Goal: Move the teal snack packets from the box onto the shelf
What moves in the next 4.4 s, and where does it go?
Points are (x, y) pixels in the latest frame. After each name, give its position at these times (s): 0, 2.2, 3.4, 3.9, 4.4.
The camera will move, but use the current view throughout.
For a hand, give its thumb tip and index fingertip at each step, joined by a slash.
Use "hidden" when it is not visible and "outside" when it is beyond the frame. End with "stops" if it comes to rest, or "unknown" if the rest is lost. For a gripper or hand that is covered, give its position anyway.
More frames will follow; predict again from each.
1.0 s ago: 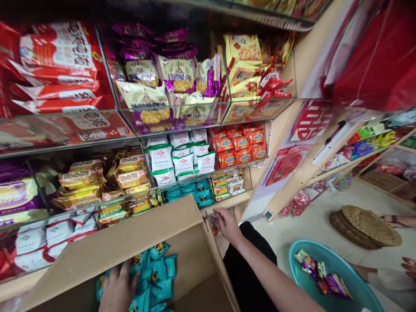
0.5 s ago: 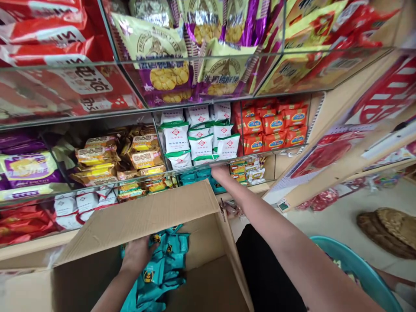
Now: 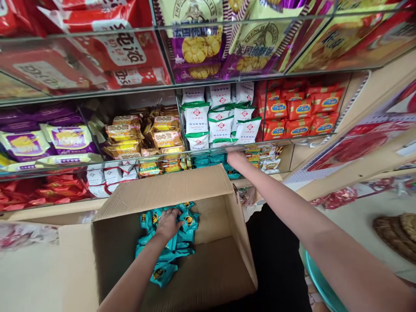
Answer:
teal snack packet: (177, 222) (216, 247) hidden hidden hidden
left hand: (182, 222)/(180, 215) (202, 230)/(204, 240) (163, 189)/(163, 194) stops

